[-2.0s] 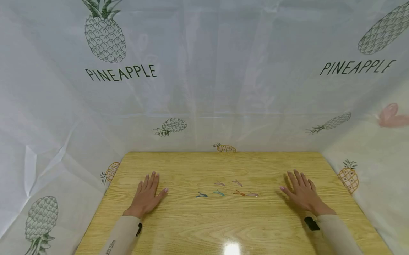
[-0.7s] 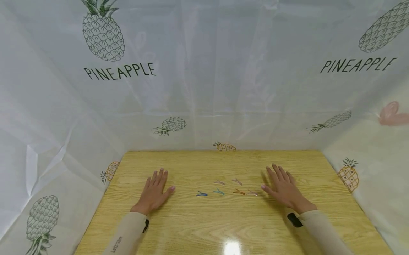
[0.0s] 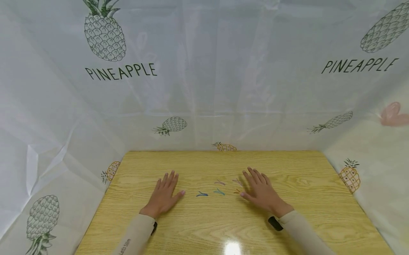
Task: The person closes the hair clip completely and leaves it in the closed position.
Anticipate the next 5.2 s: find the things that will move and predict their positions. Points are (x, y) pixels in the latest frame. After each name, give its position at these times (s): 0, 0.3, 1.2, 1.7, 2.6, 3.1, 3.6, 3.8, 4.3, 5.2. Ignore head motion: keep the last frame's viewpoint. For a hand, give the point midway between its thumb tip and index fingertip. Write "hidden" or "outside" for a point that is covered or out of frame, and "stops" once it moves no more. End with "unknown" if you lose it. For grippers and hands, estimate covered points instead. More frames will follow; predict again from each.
left hand: (180, 185) (184, 187) (194, 190) (196, 193) (199, 200) (200, 203) (201, 199) (201, 200) (202, 202) (202, 205)
right hand: (244, 185) (236, 187) (217, 193) (210, 196) (207, 200) (208, 199) (209, 199) (209, 199) (209, 201) (209, 205)

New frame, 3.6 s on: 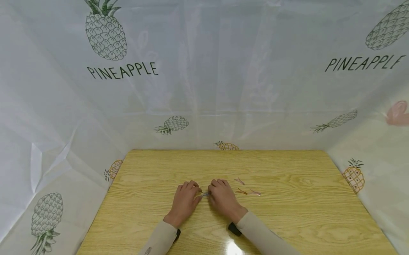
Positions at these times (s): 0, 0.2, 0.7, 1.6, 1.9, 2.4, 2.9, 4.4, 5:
dark blue hair clip: (205, 194) (206, 194) (207, 196) (207, 199) (208, 200) (208, 201) (209, 202) stops
left hand: (202, 198) (203, 199) (203, 201) (203, 204) (203, 205) (204, 206) (205, 207) stops
right hand: (211, 198) (211, 198) (211, 200) (210, 204) (210, 204) (211, 206) (212, 207) stops

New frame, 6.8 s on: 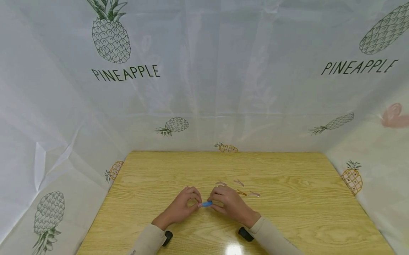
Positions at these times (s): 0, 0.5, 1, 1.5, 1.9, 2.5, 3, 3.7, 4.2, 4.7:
dark blue hair clip: (206, 204) (201, 201) (196, 199) (188, 190) (186, 185) (185, 185) (184, 185) hidden hidden (185, 186)
left hand: (203, 209) (198, 206) (191, 204) (185, 196) (182, 190) (182, 189) (182, 189) (195, 193) (206, 196) (215, 196)
right hand: (210, 209) (204, 206) (198, 204) (191, 195) (188, 189) (186, 188) (187, 189) (201, 188) (218, 191) (229, 194)

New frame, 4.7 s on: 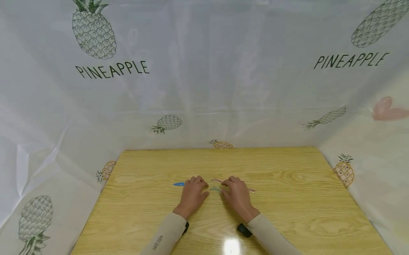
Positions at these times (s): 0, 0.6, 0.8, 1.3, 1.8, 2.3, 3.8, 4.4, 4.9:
light blue hair clip: (216, 189) (216, 189) (216, 189) (217, 191) (215, 192) (211, 192) (209, 200) (209, 203) (206, 202)
left hand: (209, 193) (213, 194) (215, 194) (215, 196) (211, 192) (208, 197) (205, 205) (205, 208) (202, 208)
right hand: (223, 192) (223, 194) (223, 195) (222, 196) (221, 197) (217, 198) (214, 205) (212, 209) (208, 207)

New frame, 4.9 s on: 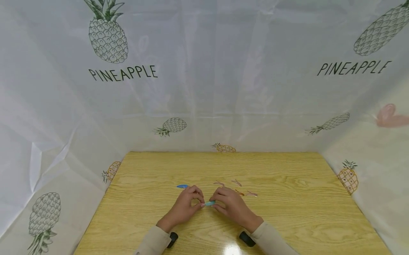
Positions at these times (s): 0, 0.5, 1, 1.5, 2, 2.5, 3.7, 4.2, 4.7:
light blue hair clip: (209, 203) (205, 203) (200, 200) (189, 199) (183, 196) (180, 194) stops
left hand: (205, 209) (202, 209) (197, 206) (186, 205) (179, 201) (177, 199) (177, 198) (189, 197) (202, 195)
right hand: (212, 209) (208, 208) (202, 205) (193, 204) (185, 201) (183, 198) (183, 197) (196, 195) (211, 192)

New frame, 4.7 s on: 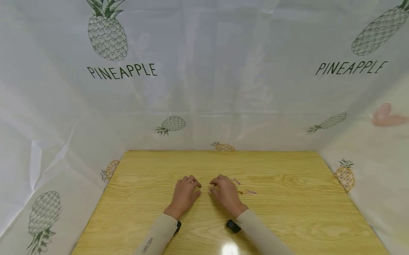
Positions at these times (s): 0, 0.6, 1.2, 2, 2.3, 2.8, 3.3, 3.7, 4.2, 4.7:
pink hair clip: (218, 182) (218, 182) (218, 182) (217, 183) (216, 183) (213, 187) (212, 192) (210, 195) (209, 197) (209, 199)
left hand: (201, 194) (208, 188) (212, 186) (215, 187) (214, 189) (212, 190) (210, 196) (208, 198) (208, 200) (205, 204)
right hand: (211, 190) (222, 185) (223, 185) (222, 186) (221, 188) (219, 193) (217, 197) (214, 199) (214, 200) (212, 203)

